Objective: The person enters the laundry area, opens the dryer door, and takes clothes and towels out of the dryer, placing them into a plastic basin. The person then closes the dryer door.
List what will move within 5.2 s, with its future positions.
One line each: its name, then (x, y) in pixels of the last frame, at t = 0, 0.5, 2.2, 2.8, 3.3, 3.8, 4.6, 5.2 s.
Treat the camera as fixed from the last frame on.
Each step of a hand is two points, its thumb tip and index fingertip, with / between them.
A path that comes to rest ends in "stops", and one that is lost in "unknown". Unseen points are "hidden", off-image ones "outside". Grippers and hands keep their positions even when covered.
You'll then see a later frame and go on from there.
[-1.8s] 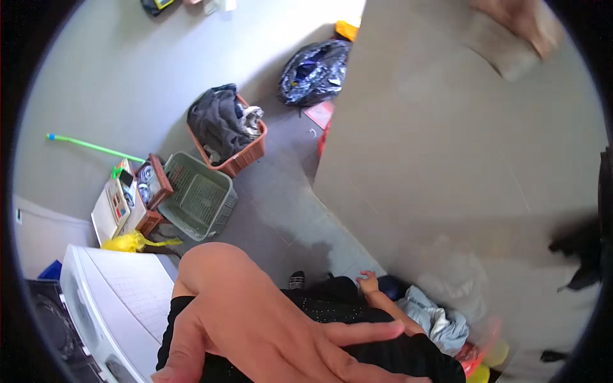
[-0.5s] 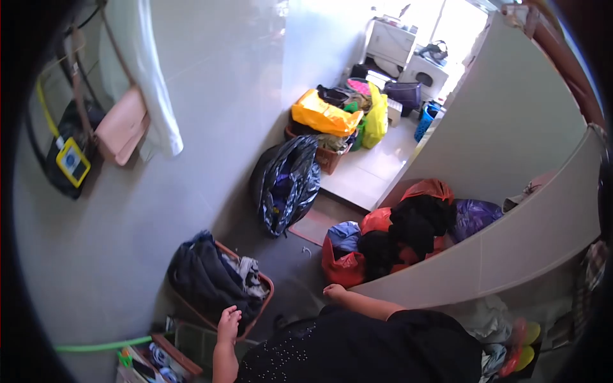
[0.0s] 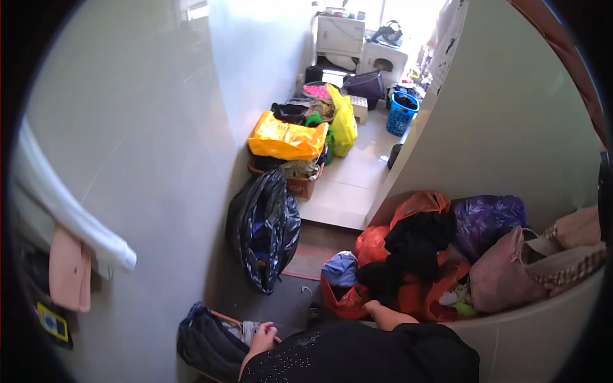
left hand: (274, 330)/(274, 327) (280, 270)/(277, 267) (257, 38)/(252, 20) (365, 11)/(363, 2) unknown
right hand: (362, 308)/(362, 309) (372, 276)/(370, 277) (395, 27)/(406, 13) (383, 21)/(392, 11) unknown

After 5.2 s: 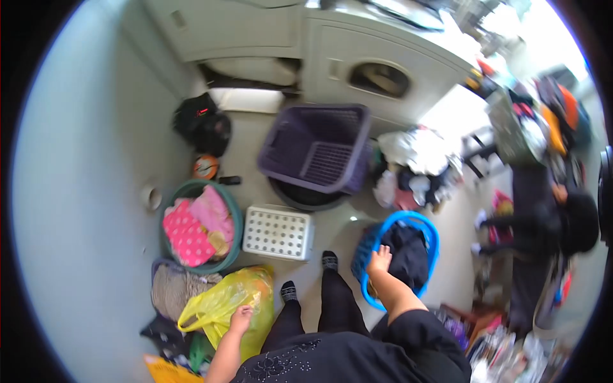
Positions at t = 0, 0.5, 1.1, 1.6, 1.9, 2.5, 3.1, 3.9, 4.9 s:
yellow plastic bag: (235, 306) (235, 306) (235, 306) (235, 306) (235, 306) (251, 337) (256, 343) (262, 344) (256, 338)
empty purple laundry basket: (316, 146) (316, 146) (316, 146) (316, 146) (316, 146) (316, 146) (316, 146) (311, 144) (162, 286)
blue laundry basket: (397, 259) (398, 254) (413, 260) (408, 255) stops
left hand: (248, 306)/(247, 303) (281, 300)/(279, 297) (274, 313)/(271, 313) (239, 361)/(234, 363) (228, 359)/(205, 358) outside/(227, 381) (234, 379)/(235, 377) (290, 353)/(292, 351) (192, 310)/(190, 307)
right hand: (371, 262)/(373, 256) (376, 259)/(376, 251) (405, 264)/(408, 259) (351, 262)/(352, 260) (298, 280)/(299, 278) (278, 294)/(280, 292) (315, 251)/(316, 251) (345, 162)/(342, 163) (232, 283)/(231, 276)

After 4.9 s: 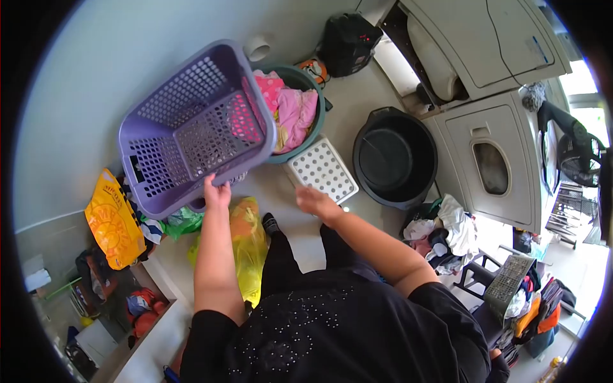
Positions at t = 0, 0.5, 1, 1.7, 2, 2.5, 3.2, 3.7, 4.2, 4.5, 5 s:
left hand: (214, 179)/(214, 174) (223, 161)/(232, 165) (234, 234)/(239, 233) (212, 227)/(215, 227) (218, 236)/(220, 235) (216, 236)/(215, 235) (282, 218)/(275, 217) (332, 196)/(322, 197) (301, 173)/(297, 173) (270, 168)/(269, 166) (266, 169)/(267, 169)
right hand: (301, 201)/(298, 190) (388, 246)/(386, 243) (373, 256)/(372, 253) (342, 282)/(343, 280) (345, 281)/(345, 279) (350, 281)/(350, 279) (402, 233)/(401, 232) (434, 219)/(432, 218) (406, 229)/(406, 228) (405, 209)/(405, 207) (410, 198)/(411, 196)

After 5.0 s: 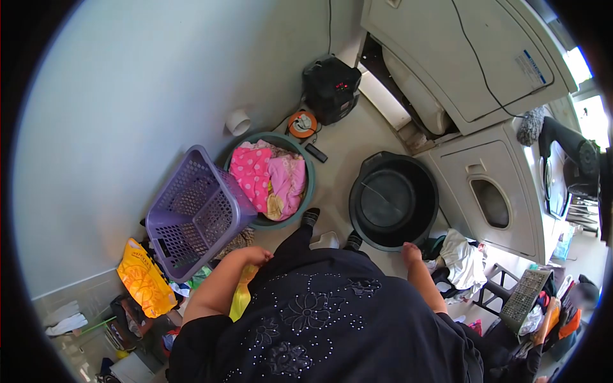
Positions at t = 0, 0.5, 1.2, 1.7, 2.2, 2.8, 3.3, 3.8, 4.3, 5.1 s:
left hand: (262, 250)/(263, 249) (280, 267)/(282, 267) (309, 273)/(310, 272) (307, 263)/(307, 263) (310, 260)/(310, 260) (308, 260)/(307, 261) (310, 262)/(308, 262) (310, 266)/(309, 266) (309, 260)/(308, 259) (312, 267)/(314, 264)
right hand: (404, 251)/(406, 247) (422, 285)/(426, 282) (446, 304)/(443, 293) (430, 312)/(432, 314) (434, 292)/(433, 280) (413, 315)/(412, 313) (421, 295)/(419, 293) (426, 276)/(426, 273) (423, 289)/(429, 287) (465, 291)/(473, 294)

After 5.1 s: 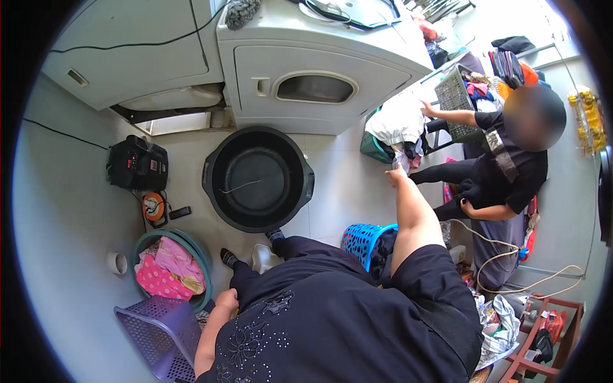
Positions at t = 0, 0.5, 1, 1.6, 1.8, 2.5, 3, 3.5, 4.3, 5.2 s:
blue laundry basket: (372, 248) (372, 248) (372, 248) (372, 248) (372, 248) (372, 248) (358, 225) (348, 233) (361, 225) (361, 225)
left hand: (236, 304)/(235, 301) (230, 303)/(230, 302) (231, 299)/(231, 300) (229, 296)/(229, 296) (228, 298)/(230, 295) (208, 304)/(208, 304) (197, 296)/(198, 296) (193, 300)/(195, 298) (192, 306)/(191, 301) (192, 311)/(186, 304)
right hand: (385, 173)/(397, 165) (384, 179)/(397, 170) (356, 209)/(367, 199) (336, 230)/(342, 221) (336, 232)/(342, 224) (319, 247)/(329, 238) (330, 237)/(351, 231) (297, 218)/(310, 207) (82, 140)/(90, 104) (96, 144)/(110, 108)

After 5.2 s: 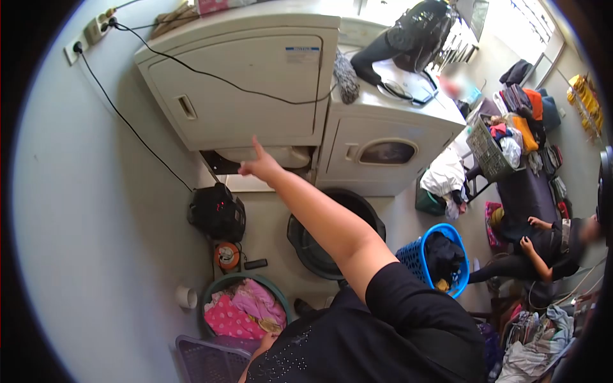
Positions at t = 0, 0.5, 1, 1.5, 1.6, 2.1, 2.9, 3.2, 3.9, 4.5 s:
blue laundry basket: (434, 261) (434, 261) (434, 261) (431, 249) (431, 251) (418, 241) (404, 233) (404, 236) (407, 241) (407, 241)
black garment: (443, 256) (443, 256) (443, 256) (443, 256) (443, 256) (443, 256) (443, 256) (443, 256) (411, 249) (420, 232)
left hand: (281, 345)/(272, 340) (293, 342)/(279, 340) (328, 328)/(308, 331) (341, 317)/(318, 318) (342, 317)/(318, 319) (338, 320)/(314, 322) (336, 326)/(314, 329) (335, 328)/(314, 331) (337, 331)/(315, 332) unknown
right hand: (244, 166)/(255, 142) (305, 242)/(303, 235) (400, 268)/(402, 265) (418, 258)/(420, 257) (419, 258)/(420, 257) (407, 236)/(407, 234) (383, 246)/(388, 237) (383, 254)/(391, 254) (411, 257)/(410, 257) (435, 224)/(435, 226)

